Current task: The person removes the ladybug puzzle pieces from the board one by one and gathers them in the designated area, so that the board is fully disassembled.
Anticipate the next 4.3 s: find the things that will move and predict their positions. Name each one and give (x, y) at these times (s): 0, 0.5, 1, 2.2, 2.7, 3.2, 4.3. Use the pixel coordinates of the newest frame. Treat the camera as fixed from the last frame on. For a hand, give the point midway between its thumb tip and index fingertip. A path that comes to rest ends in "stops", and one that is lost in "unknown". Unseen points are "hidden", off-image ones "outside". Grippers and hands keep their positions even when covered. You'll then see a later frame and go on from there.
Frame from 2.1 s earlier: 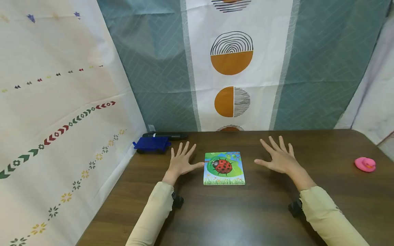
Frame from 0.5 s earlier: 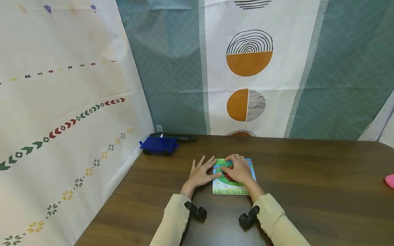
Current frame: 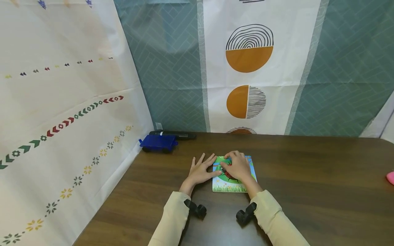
green corner puzzle piece: (220, 161) (220, 160) (220, 161) (223, 159) (225, 158) (258, 151) (271, 157)
right hand: (221, 161) (221, 160) (221, 159) (220, 159) (224, 155) (261, 148) (272, 153)

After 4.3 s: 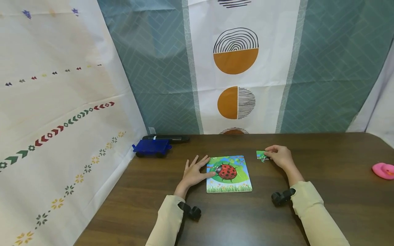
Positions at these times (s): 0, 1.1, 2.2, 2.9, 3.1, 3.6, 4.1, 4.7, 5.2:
right hand: (264, 151) (218, 165) (215, 165) (219, 157) (220, 158) (221, 161) (222, 161) (223, 160) (226, 153)

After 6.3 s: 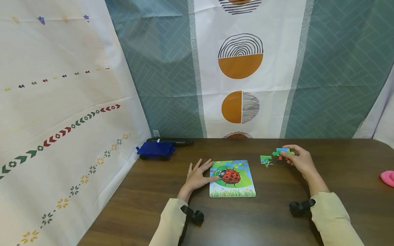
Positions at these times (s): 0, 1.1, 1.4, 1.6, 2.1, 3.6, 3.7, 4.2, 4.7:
blue, green and red edge puzzle piece: (283, 152) (281, 160) (281, 160) (281, 160) (284, 160) stops
right hand: (281, 149) (281, 157) (281, 155) (281, 153) (251, 158) (235, 173) stops

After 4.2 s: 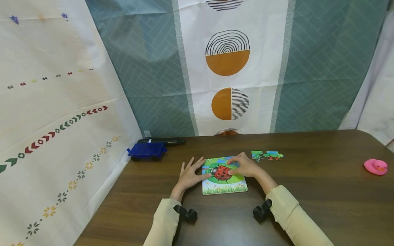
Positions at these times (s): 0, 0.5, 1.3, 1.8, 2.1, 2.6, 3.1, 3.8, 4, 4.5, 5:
blue corner puzzle piece with green leaves: (234, 163) (233, 162) (234, 161) (237, 156) (248, 150) (273, 145) (290, 149) (290, 154) stops
right hand: (226, 170) (226, 170) (229, 165) (233, 155) (244, 148) (270, 141) (288, 144) (291, 150) (292, 152) (293, 147) (240, 154)

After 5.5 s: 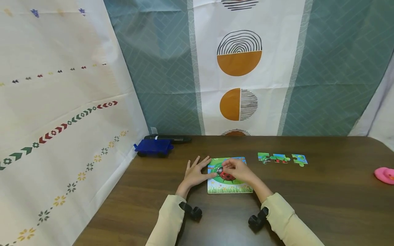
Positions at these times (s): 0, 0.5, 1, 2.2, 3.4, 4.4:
green puzzle piece with ladybug head: (215, 173) (216, 173) (217, 173) (218, 172) (250, 155) (266, 165)
right hand: (221, 169) (217, 174) (217, 174) (217, 175) (252, 154) (267, 162)

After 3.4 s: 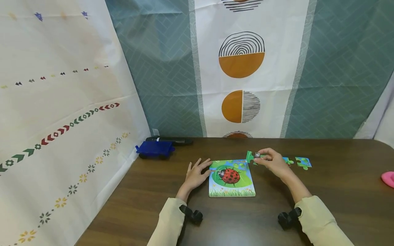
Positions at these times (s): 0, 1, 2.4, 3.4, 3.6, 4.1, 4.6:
green puzzle piece with ladybug head: (252, 157) (269, 168) (269, 171) stops
right hand: (254, 156) (269, 165) (271, 170) (236, 168) (230, 172) (229, 178) (229, 177)

